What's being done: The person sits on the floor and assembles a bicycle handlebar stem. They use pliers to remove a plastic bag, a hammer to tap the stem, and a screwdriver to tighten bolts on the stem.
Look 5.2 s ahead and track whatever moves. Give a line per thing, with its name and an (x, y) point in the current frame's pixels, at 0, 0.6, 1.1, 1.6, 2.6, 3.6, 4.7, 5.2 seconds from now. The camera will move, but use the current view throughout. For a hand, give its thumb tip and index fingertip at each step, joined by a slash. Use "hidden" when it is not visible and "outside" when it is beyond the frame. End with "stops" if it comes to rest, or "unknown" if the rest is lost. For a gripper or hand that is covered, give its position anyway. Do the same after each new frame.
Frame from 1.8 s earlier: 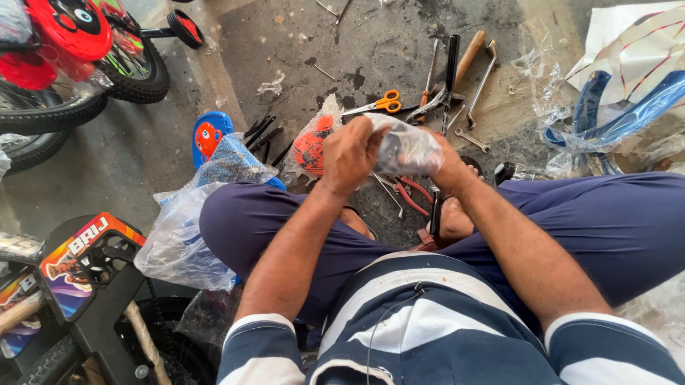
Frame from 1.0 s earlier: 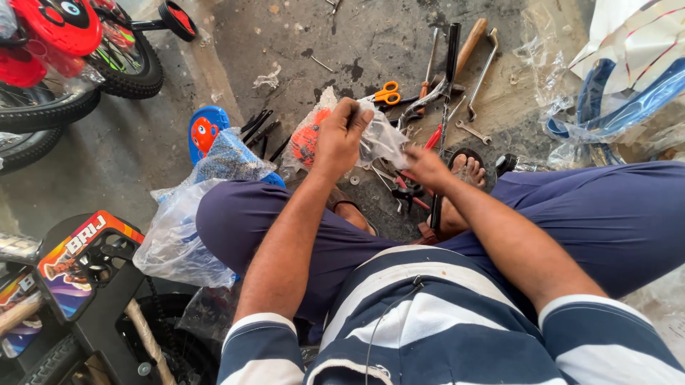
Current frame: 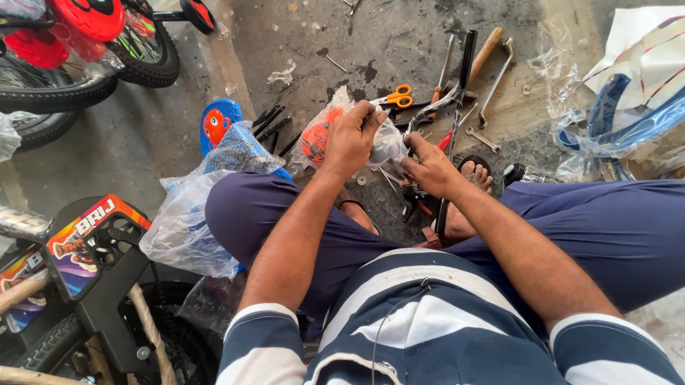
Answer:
small clear plastic bag: (386, 144) (390, 136) (395, 128) (400, 128) (386, 117) stops
black brake lever: (389, 148) (387, 138) (391, 128) (390, 126) (384, 115) (385, 112) (388, 115) (391, 121)
left hand: (382, 116)/(373, 121) (367, 99)/(375, 113) (370, 109)/(365, 123) (371, 109)/(352, 124) (359, 106)/(352, 110) (378, 118)/(364, 118) (378, 120)/(366, 123) (367, 123)/(357, 121)
right hand: (398, 158)/(404, 148) (404, 154)/(396, 139) (408, 150)/(404, 143) (419, 138)/(410, 129) (424, 128)/(409, 131) (410, 149)/(412, 147) (408, 145)/(415, 141) (412, 138)/(407, 129)

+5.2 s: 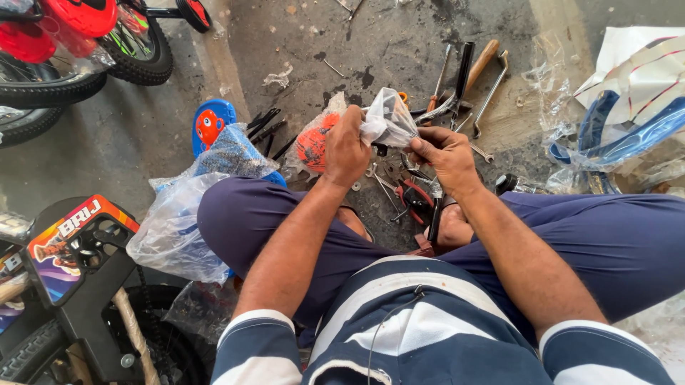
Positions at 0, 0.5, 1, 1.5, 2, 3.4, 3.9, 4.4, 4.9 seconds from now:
small clear plastic bag: (389, 119) (391, 120) (378, 113) (344, 112) (402, 133) hidden hidden hidden hidden
black brake lever: (394, 123) (397, 124) (386, 116) (389, 169) hidden (379, 178) (379, 178) (391, 180) (387, 122)
left hand: (370, 123)/(360, 121) (384, 131)/(368, 123) (373, 117)/(356, 126) (331, 99)/(329, 98) (379, 110)/(399, 120) (377, 114)/(362, 97) (370, 106)/(356, 94) (384, 113)/(372, 98) (394, 146)/(385, 115)
right hand: (414, 141)/(409, 131) (420, 134)/(416, 136) (423, 143)/(418, 129) (402, 173)/(401, 179) (391, 170)/(398, 135) (509, 126)/(514, 105) (408, 173)/(404, 163) (385, 201)/(387, 197) (394, 143)/(405, 116)

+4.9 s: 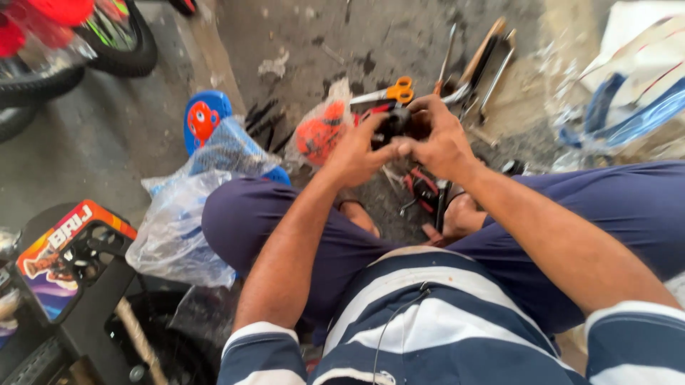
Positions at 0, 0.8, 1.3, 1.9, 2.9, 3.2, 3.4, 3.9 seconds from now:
black brake lever: (394, 124) (400, 127) (349, 85) (354, 81) (356, 93) (359, 95) (361, 95) (366, 96)
red-handled screwdriver: (453, 133) (453, 133) (453, 133) (442, 133) (409, 149) stops
left hand: (401, 146)/(389, 115) (382, 131)/(388, 108) (359, 100)/(358, 100) (337, 94)/(343, 86) (342, 98)/(344, 99) (347, 99)/(348, 101) (349, 100)/(349, 103) (354, 99)/(354, 100)
right hand: (400, 143)/(409, 115) (423, 132)/(420, 125) (422, 135)/(428, 126) (428, 142)/(444, 137) (427, 151)/(417, 145) (421, 158)/(420, 142) (426, 156)/(423, 141) (430, 162)/(422, 146)

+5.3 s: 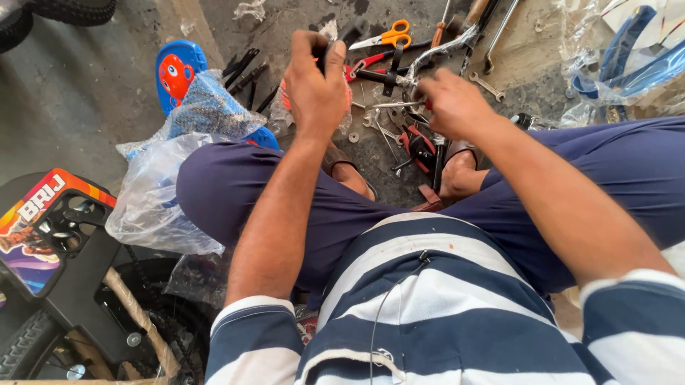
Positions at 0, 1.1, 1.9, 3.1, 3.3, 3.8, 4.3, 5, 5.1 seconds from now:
black brake lever: (421, 151) (407, 44) (342, 18) (349, 27) (352, 28) (349, 24) (357, 22) (397, 43) (447, 52)
black brake lever: (324, 51) (388, 118) stops
red-handled screwdriver: (420, 104) (453, 45) (424, 101) (414, 100) (418, 99) (417, 95) (416, 94) (387, 152) (387, 152)
left hand: (344, 49)/(331, 51) (373, 69)/(373, 42) (335, 35)/(348, 23) (352, 47)/(347, 37) (353, 48)/(346, 37) (351, 45)/(344, 35) (351, 44)/(344, 33) (387, 67)/(359, 33) (422, 82)/(400, 38)
right hand: (433, 118)/(420, 94) (426, 54)/(425, 38) (422, 115)/(423, 70) (423, 109)/(423, 89) (430, 108)/(429, 88) (429, 108)/(426, 86) (425, 106)/(420, 85) (396, 95)/(389, 82) (427, 59)/(413, 52)

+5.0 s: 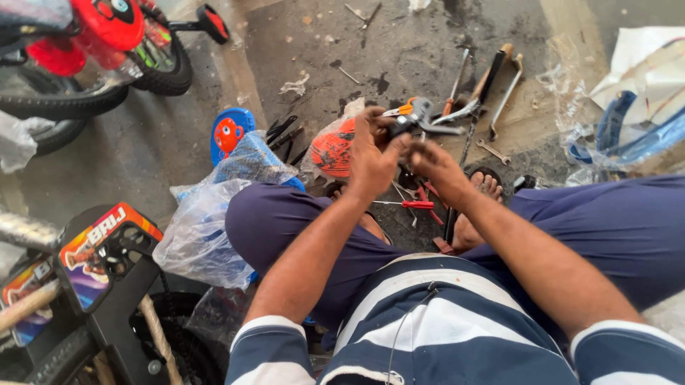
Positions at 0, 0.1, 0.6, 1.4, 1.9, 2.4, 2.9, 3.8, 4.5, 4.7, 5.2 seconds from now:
black brake lever: (417, 119) (459, 128) (598, 90) (578, 98) (648, 64) (543, 91) (485, 113) (523, 110) (529, 110) (523, 101) (531, 96)
black handlebar with stem: (474, 120) (474, 120) (474, 120) (602, 21) (488, 61) (425, 67) (417, 43) (363, 58) (318, 46) (321, 40) (345, 67)
left hand: (409, 136)/(387, 110) (439, 150)/(420, 115) (455, 170)/(441, 154) (501, 104)/(484, 87) (463, 84)/(445, 64) (391, 85)/(376, 77) (387, 83)/(374, 72) (455, 79)/(419, 83) (470, 91)/(452, 96) (467, 94)/(454, 94) (474, 98)/(461, 91)
right hand: (415, 160)/(409, 149) (443, 132)/(431, 126) (588, 75)/(575, 80) (592, 79)/(555, 94) outside/(618, 62) (581, 61)/(510, 87) (483, 114)/(488, 94) (522, 97)/(499, 101) (525, 81)/(513, 96) (499, 90)/(493, 96) (503, 89)/(496, 101)

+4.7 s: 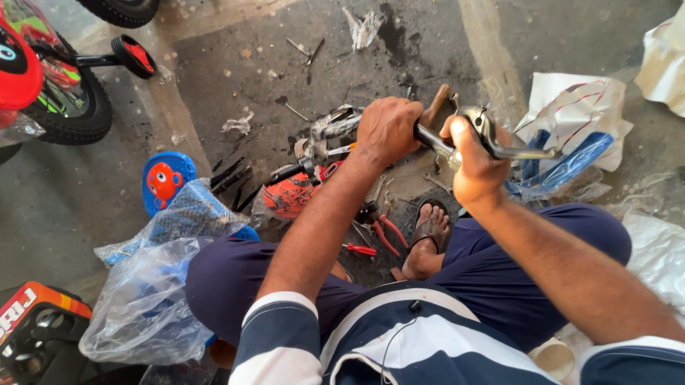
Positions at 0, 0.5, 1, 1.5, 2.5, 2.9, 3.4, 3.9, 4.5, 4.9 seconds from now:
black brake lever: (482, 136) (488, 131) (490, 146) (494, 138) (472, 140) (480, 128) (475, 122) (477, 137) (420, 139) (403, 137)
black handlebar with stem: (348, 123) (351, 128) (354, 126) (350, 125) (345, 125) (349, 116) (348, 129) (348, 140) (355, 156) (360, 159)
left hand: (422, 123)/(411, 123) (428, 126)/(417, 120) (431, 119)/(419, 123) (427, 128)/(418, 128) (420, 122)/(412, 122) (428, 125)/(413, 123) (414, 118)/(410, 113) (400, 116)/(377, 129) (393, 151)/(391, 139) (396, 153)/(397, 135)
right hand: (460, 125)/(453, 130) (463, 124)/(456, 134) (504, 109)/(480, 137) (473, 121)/(461, 132) (484, 104)/(461, 122) (467, 115)/(452, 127) (456, 113)/(453, 120) (511, 112)/(459, 131) (407, 156)/(415, 133) (408, 149)/(416, 132)

